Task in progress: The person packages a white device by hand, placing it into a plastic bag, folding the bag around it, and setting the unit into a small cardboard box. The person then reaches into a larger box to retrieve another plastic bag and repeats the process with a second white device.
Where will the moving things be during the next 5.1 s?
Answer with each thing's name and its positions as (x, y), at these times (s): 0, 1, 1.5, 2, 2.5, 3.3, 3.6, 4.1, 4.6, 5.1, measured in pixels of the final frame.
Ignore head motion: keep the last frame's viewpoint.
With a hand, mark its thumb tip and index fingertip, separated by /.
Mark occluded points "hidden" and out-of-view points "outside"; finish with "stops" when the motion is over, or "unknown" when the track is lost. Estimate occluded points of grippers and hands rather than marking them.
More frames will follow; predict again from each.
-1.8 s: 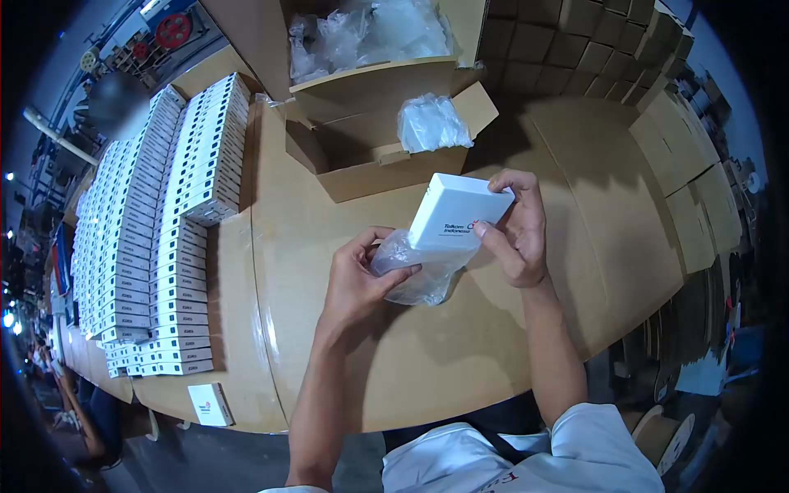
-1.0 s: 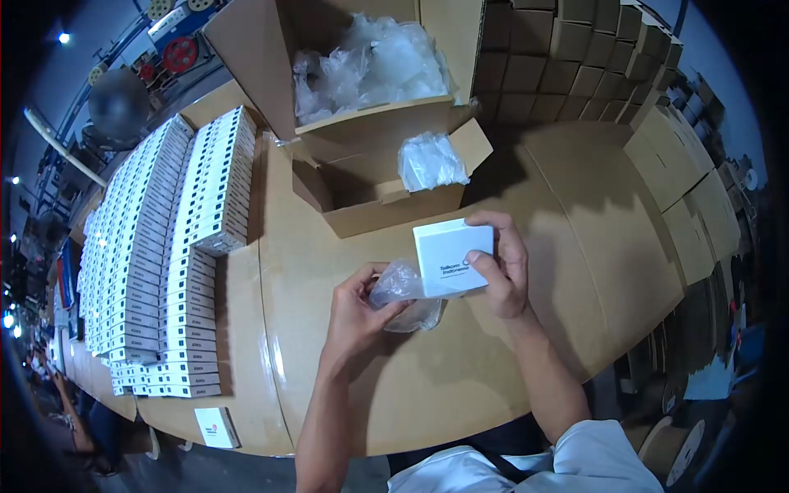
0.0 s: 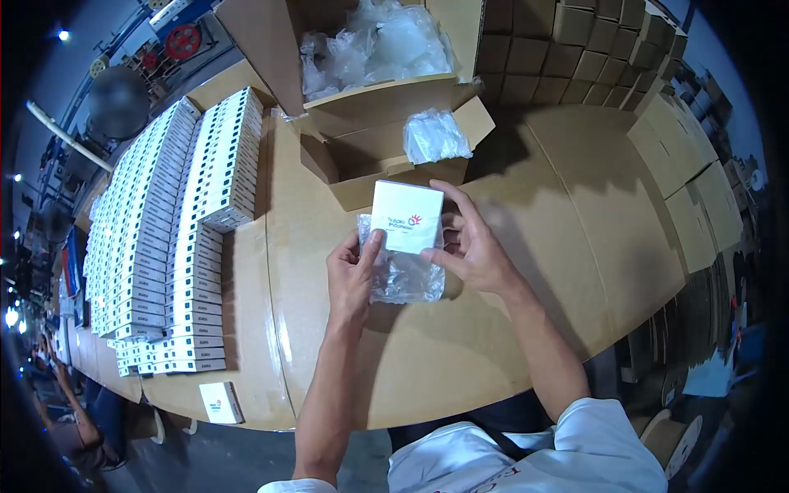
white square device: (407, 218) (405, 236) (412, 252) (414, 245) (418, 249) (417, 245) (421, 153) (416, 132) (402, 148) (402, 145)
clear plastic bag: (403, 265) (402, 234) (412, 249) (409, 242) (412, 247) (413, 247) (417, 148) (414, 127) (401, 145) (402, 142)
white square device: hidden hidden hidden hidden hidden (222, 216) (222, 216) (222, 216) (217, 226) (313, 269)
left hand: (377, 232)/(387, 232) (352, 230)/(374, 214) (398, 251)/(400, 252) (396, 233)/(391, 245) (390, 234)/(382, 247) (375, 249)/(354, 215) (224, 226)/(206, 214) (227, 233)/(207, 213) (229, 241)/(212, 224) (319, 303)/(272, 279)
right hand: (426, 247)/(435, 187) (428, 230)/(428, 189) (440, 246)/(428, 235) (443, 228)/(443, 218) (433, 258)/(426, 229) (443, 251)/(428, 223) (449, 174)/(455, 151) (424, 153)/(429, 135) (412, 157)/(415, 146) (324, 289)/(332, 235)

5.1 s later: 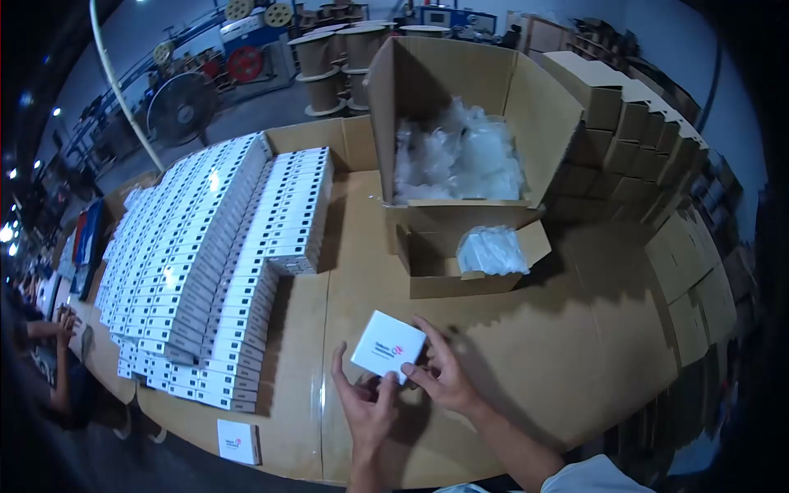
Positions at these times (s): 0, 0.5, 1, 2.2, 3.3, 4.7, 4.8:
white square device: (388, 346) (450, 336) (448, 331) (499, 307) (483, 314) (466, 339) (465, 340)
clear plastic bag: hidden hidden (510, 129) (467, 337) (459, 343) (468, 358) (458, 360)
left hand: (392, 377)/(349, 348) (483, 197)/(488, 182) (511, 139)/(511, 127) (442, 333)/(437, 337) (441, 342)/(441, 333) (475, 340)/(474, 334) (452, 319)/(459, 318)
right hand: (403, 366)/(413, 321) (460, 355)/(468, 321) (458, 350)/(468, 317) (503, 328)/(496, 336) (473, 348)/(477, 337) (478, 363)/(475, 352) (477, 362)/(472, 352)

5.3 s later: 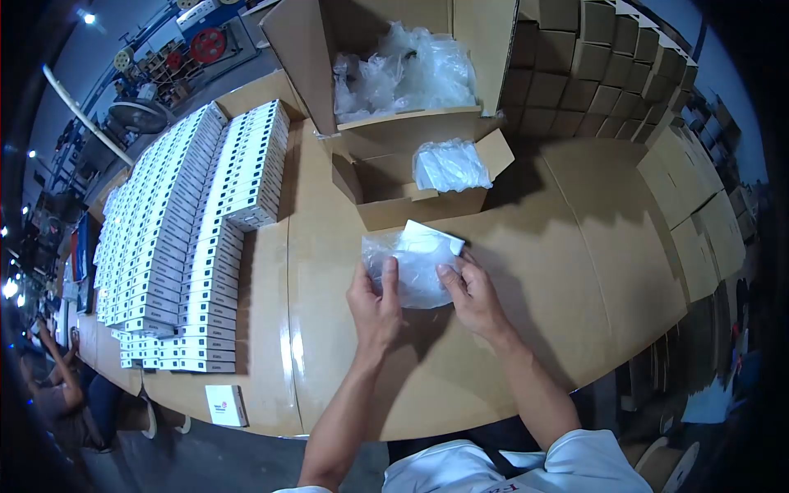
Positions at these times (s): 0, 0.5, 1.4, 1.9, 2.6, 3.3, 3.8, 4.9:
white square device: (430, 246) (433, 240) (471, 220) (463, 244) (444, 258) (425, 275) (415, 267) (423, 278)
clear plastic bag: (409, 269) (406, 278) (436, 290) (430, 289) (430, 299) (424, 270) (418, 260) (423, 273)
left hand: (384, 258)/(391, 264) (377, 261)/(376, 265) (444, 298)/(428, 272) (437, 297)/(421, 270) (422, 275)/(418, 270) (388, 257)/(402, 240) (378, 255)/(380, 229) (401, 264)/(384, 280)
right hand: (438, 267)/(434, 269) (436, 266)/(431, 265) (477, 251)/(511, 207) (479, 265)/(490, 222) (460, 263)/(459, 232) (453, 263)/(448, 249) (430, 270)/(431, 237) (442, 290)/(430, 266)

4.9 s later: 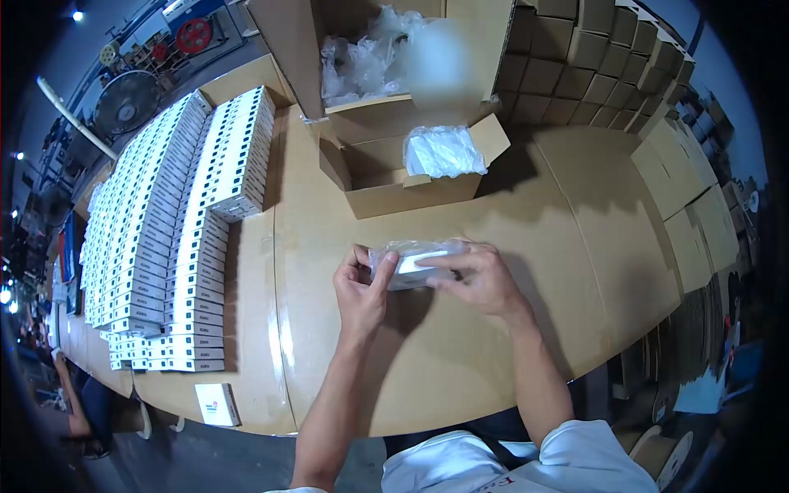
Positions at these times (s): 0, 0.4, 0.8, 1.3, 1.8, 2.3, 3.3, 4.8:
white square device: (417, 267) (416, 269) (408, 276) (412, 134) (400, 144) (403, 161) (407, 155) (407, 155)
clear plastic bag: (417, 263) (414, 270) (404, 278) (409, 129) (398, 139) (402, 157) (407, 152) (407, 152)
white square device: hidden hidden hidden (230, 209) (227, 217) (219, 250) (398, 248) (442, 236)
left hand: (394, 254)/(375, 270) (397, 274)/(385, 248) (404, 286)/(386, 254) (234, 216)/(216, 196) (233, 230)/(222, 213) (224, 271)/(220, 272) (425, 81)/(424, 62) (363, 246)/(373, 258)
right hand: (437, 280)/(424, 255) (434, 275)/(432, 251) (441, 283)/(428, 260) (431, 158)/(440, 141) (412, 159)/(412, 141) (414, 172)/(418, 162) (407, 261)/(410, 224) (438, 250)/(430, 248)

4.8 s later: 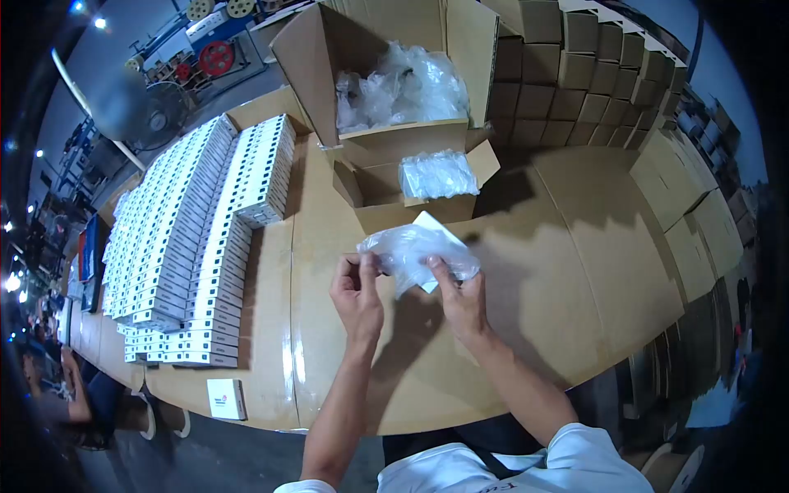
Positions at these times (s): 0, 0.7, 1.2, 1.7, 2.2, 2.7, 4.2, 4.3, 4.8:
white square device: (435, 246) (430, 250) (426, 276) (429, 249) (475, 210) (450, 225) (431, 252) (424, 249) (415, 261)
clear plastic bag: (414, 255) (407, 286) (384, 269) (400, 275) (419, 282) (421, 287) (421, 301) (415, 292) (415, 284)
left hand: (367, 253)/(375, 265) (377, 260)/(383, 263) (365, 257)/(342, 252) (409, 285)/(384, 260) (423, 292)/(414, 274) (423, 297)/(416, 275) (406, 270)/(407, 266) (397, 263)/(403, 262) (380, 254)/(393, 249)
right hand: (430, 257)/(425, 257) (424, 279)/(436, 271) (421, 299)/(423, 291) (423, 276)/(427, 264) (475, 241)/(511, 198) (457, 252)/(486, 212) (444, 255)/(448, 226) (439, 260)/(446, 222) (435, 265)/(432, 232)

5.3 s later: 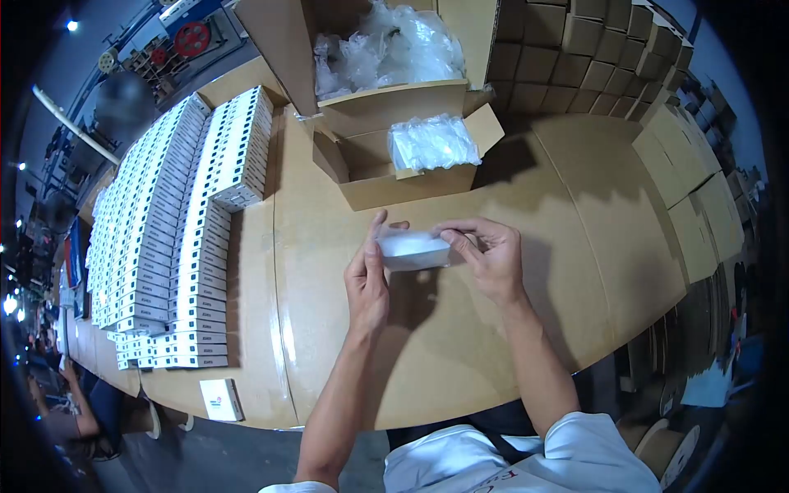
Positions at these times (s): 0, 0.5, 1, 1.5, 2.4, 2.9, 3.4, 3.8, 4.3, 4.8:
white square device: (413, 250) (414, 259) (417, 256) (419, 260) (394, 131) (398, 140) (394, 151) stops
clear plastic bag: (413, 248) (415, 259) (412, 252) (414, 257) (391, 128) (397, 136) (394, 148) stops
white square device: hidden hidden hidden hidden (219, 203) (223, 202) (217, 243) (395, 236) (421, 220) (441, 210)
left hand: (368, 240)/(379, 213) (408, 263)/(405, 245) (395, 243)/(381, 261) (396, 255)/(370, 230) (239, 210)/(228, 200) (231, 208)/(217, 194) (238, 267)/(224, 248) (324, 264)/(322, 247) (415, 67)/(417, 59) (372, 8)/(374, 3)
right hand: (443, 236)/(438, 222) (435, 257)/(425, 248) (436, 249)/(432, 232) (433, 267)/(424, 243) (393, 159)/(402, 152) (388, 163)/(391, 154) (380, 174)/(388, 156) (404, 247)/(411, 207) (434, 249)/(425, 217) (450, 239)/(430, 227)

